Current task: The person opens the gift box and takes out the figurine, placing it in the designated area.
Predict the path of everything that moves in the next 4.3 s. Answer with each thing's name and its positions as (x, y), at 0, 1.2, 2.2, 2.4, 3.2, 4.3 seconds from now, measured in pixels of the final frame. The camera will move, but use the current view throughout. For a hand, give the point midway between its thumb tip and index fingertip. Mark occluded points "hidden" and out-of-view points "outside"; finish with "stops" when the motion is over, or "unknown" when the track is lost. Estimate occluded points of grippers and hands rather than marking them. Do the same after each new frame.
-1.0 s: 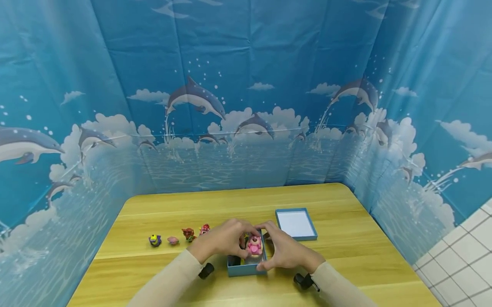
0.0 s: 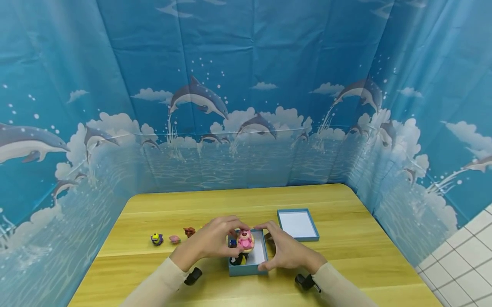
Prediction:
pink bear figurine on round base: (245, 241) (223, 242) (211, 251) (209, 254) (206, 260) (205, 263)
left hand: (254, 240) (231, 241) (218, 250) (217, 251) (213, 257) (214, 261)

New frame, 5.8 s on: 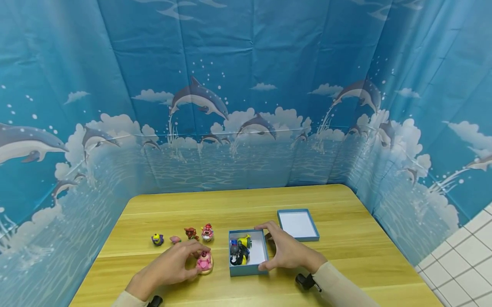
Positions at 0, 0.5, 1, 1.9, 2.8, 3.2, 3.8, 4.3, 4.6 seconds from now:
left hand: (213, 261) (214, 258) (216, 255) (241, 245) (260, 251) (259, 256) stops

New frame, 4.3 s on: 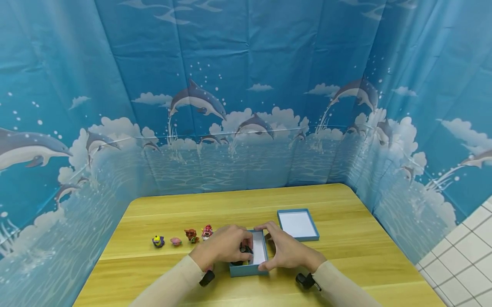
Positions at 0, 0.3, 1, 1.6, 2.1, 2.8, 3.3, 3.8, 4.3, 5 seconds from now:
black cat figurine with yellow trim: (244, 253) (245, 253) (246, 252) (246, 247) (245, 244) (244, 243) (243, 240) (240, 238) (237, 238) (231, 237)
left hand: (258, 255) (259, 254) (260, 255) (262, 249) (262, 246) (261, 243) (259, 240) (255, 238) (251, 238) (245, 238)

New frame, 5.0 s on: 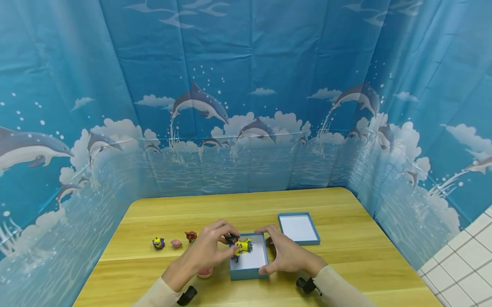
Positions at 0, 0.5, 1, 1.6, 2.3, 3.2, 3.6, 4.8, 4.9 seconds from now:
black cat figurine with yellow trim: (231, 240) (221, 243) (213, 246) (201, 250) (188, 254) (183, 263) (183, 264) hidden hidden
left hand: (246, 242) (235, 243) (227, 246) (215, 250) (200, 255) (193, 266) (193, 267) (218, 249) (223, 248)

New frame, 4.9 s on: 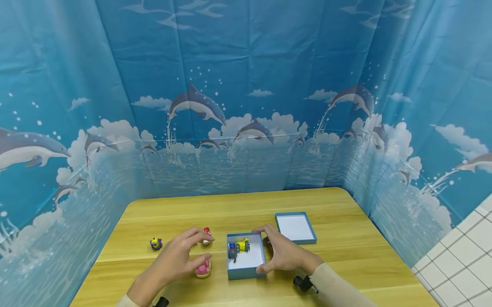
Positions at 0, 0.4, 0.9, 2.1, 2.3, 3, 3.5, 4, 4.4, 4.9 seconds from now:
left hand: (221, 248) (239, 247) (256, 247) (259, 252) (259, 251) (259, 252) (259, 251) (259, 248) (255, 245) (249, 239)

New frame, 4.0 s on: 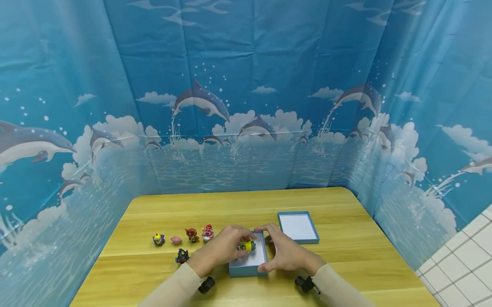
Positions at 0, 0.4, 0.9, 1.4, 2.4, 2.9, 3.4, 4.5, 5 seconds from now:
yellow and green figurine: (248, 246) (244, 243) (239, 238) (234, 238) (217, 233) (210, 232) (201, 232) (174, 238) (168, 250)
left hand: (260, 246) (257, 243) (251, 237) (245, 238) (226, 235) (218, 234) (207, 234) (183, 238) (178, 248)

